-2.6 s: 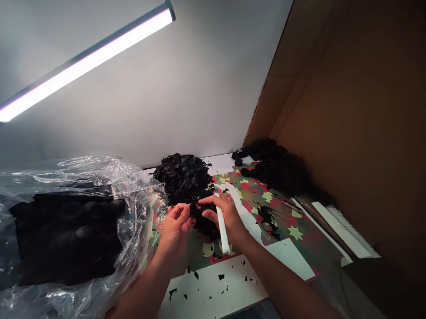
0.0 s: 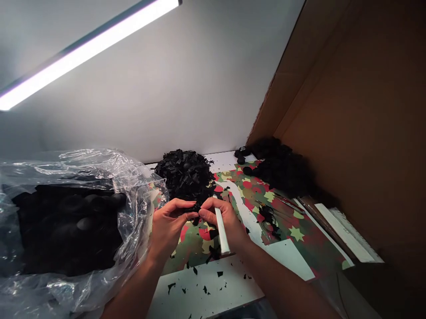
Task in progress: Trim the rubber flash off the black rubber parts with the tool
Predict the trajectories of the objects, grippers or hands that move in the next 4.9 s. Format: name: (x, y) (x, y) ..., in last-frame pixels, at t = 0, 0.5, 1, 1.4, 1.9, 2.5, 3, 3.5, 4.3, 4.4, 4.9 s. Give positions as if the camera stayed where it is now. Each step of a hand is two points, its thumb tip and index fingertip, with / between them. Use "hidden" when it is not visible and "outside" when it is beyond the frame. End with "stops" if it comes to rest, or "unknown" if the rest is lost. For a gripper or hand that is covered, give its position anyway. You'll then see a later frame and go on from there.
white-handled trimming tool: (222, 230) (228, 228) (236, 223) (228, 224) (229, 220) (238, 214) (229, 227) (226, 231) (235, 224) (235, 224) (234, 215)
left hand: (197, 212)/(193, 206) (200, 214)/(198, 207) (193, 210)/(187, 203) (195, 211)/(190, 204) (196, 212)/(191, 204) (201, 215)/(191, 209) (201, 214)/(191, 208) (201, 215)/(191, 208) (195, 213)/(190, 214) stops
right hand: (198, 211)/(201, 216) (207, 215)/(194, 199) (206, 209)/(200, 203) (198, 215)/(198, 218) (201, 211)/(201, 218) (208, 206)/(212, 215) (202, 217)/(198, 217) (207, 206)/(200, 206) (202, 217)/(202, 223) (202, 217)/(203, 223) (203, 215)/(208, 222)

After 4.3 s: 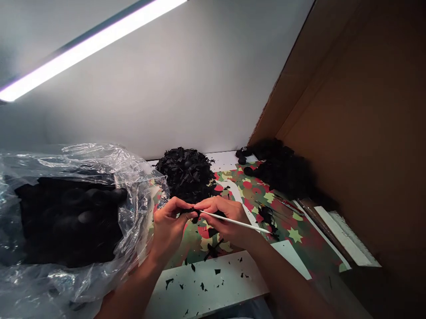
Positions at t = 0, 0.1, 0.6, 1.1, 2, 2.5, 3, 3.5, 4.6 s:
white-handled trimming tool: (235, 222) (235, 222) (234, 214) (236, 220) (235, 218) (232, 232) (234, 206) (222, 215) (224, 197)
left hand: (195, 211)/(190, 211) (195, 212)/(190, 211) (195, 213)/(192, 213) (196, 212)/(191, 212) (197, 213)/(192, 212) (197, 212)/(191, 211) (196, 212)/(188, 208) (199, 210)/(196, 201) (197, 214)/(191, 188)
right hand: (203, 214)/(202, 220) (203, 215)/(203, 221) (204, 213)/(208, 220) (204, 210)/(202, 215) (203, 215)/(209, 223) (202, 212)/(200, 219) (213, 197)/(210, 201) (199, 208)/(198, 214) (200, 203)/(202, 214)

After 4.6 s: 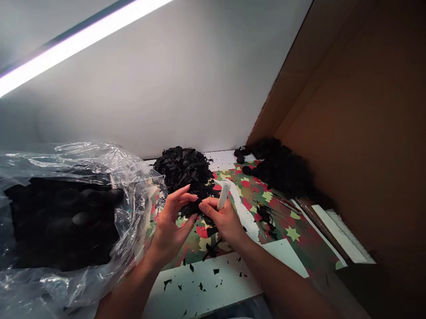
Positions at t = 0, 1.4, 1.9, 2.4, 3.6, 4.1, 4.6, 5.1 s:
white-handled trimming tool: (223, 197) (253, 196) (237, 230) (236, 229) (226, 191) (223, 188) (249, 199) (238, 205)
round black rubber part: (192, 208) (191, 209) (192, 210) (192, 211) (195, 208) (196, 208) (193, 239) hidden
left hand: (196, 214)/(189, 188) (190, 208)/(191, 208) (190, 207)/(194, 207) (190, 207)/(193, 208) (196, 213)/(199, 202) (192, 207)/(198, 202) (185, 240)/(209, 233) (121, 196)/(107, 173)
right hand: (199, 203)/(201, 214) (239, 182)/(219, 196) (204, 214)/(203, 217) (205, 214)/(203, 217) (202, 202)/(213, 216) (204, 199)/(217, 213) (231, 183)/(214, 191) (221, 195)/(230, 200)

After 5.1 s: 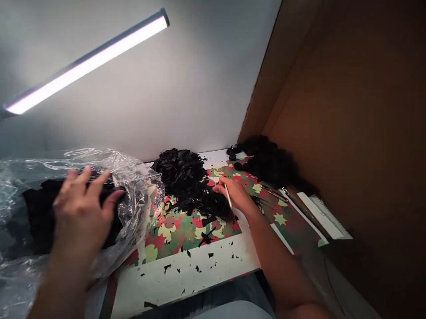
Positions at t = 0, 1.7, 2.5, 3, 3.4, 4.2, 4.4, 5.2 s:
white-handled trimming tool: (228, 196) (211, 206) (215, 186) (224, 191) (221, 197) (222, 198) (223, 197) (223, 202)
round black rubber part: hidden (191, 198) (183, 205) (182, 200) (186, 199) stops
left hand: (123, 190)/(111, 170) (195, 202)/(193, 194) (189, 201)/(188, 200) (190, 199)/(185, 195) (191, 200)/(185, 197) stops
right hand: (213, 189)/(221, 193) (193, 195)/(195, 195) (206, 175)/(203, 186) (205, 184)/(197, 186) (197, 198)/(201, 202) (199, 196)/(204, 202) stops

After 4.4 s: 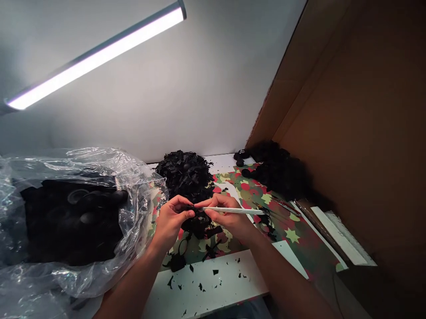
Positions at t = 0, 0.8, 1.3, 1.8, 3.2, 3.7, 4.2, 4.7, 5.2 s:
white-handled trimming tool: (234, 210) (234, 216) (230, 223) (231, 213) (230, 221) (227, 229) (231, 211) (238, 219) (208, 241)
black rubber flash scrap with loop: (178, 261) (178, 261) (178, 261) (178, 261) (178, 261) (178, 261) (182, 252) (185, 249) (187, 245)
left hand: (197, 212)/(191, 207) (198, 213)/(191, 209) (199, 214)/(193, 209) (199, 214)/(191, 211) (199, 216)/(192, 215) (199, 216)/(192, 214) (197, 210)/(194, 200) (197, 211)/(193, 202) (192, 202)/(192, 195)
right hand: (207, 211)/(215, 216) (207, 210)/(211, 218) (205, 215)/(204, 220) (205, 211)/(211, 217) (205, 216)/(208, 222) (203, 214)/(197, 216) (211, 194)/(206, 203) (205, 202)/(208, 214) (193, 215)/(191, 216)

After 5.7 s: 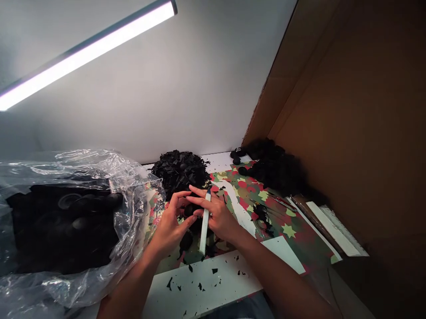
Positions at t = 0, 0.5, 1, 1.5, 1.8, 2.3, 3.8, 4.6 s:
white-handled trimming tool: (205, 222) (203, 220) (203, 224) (211, 211) (218, 207) (223, 232) (226, 199) (224, 209)
round black rubber part: (192, 209) (190, 210) (190, 209) (180, 207) (188, 206) (192, 205) (103, 205) hidden
left hand: (196, 214)/(191, 195) (193, 214)/(194, 206) (188, 209)/(190, 211) (174, 206)/(168, 207) (195, 212)/(188, 201) (192, 206)/(183, 189) (115, 202)/(118, 195) (200, 208)/(196, 198)
right hand: (196, 209)/(187, 198) (195, 210)/(192, 210) (200, 209)/(201, 218) (212, 196)/(210, 201) (213, 190)/(213, 196) (197, 206)/(197, 215) (215, 189)/(225, 194) (207, 195)/(206, 194)

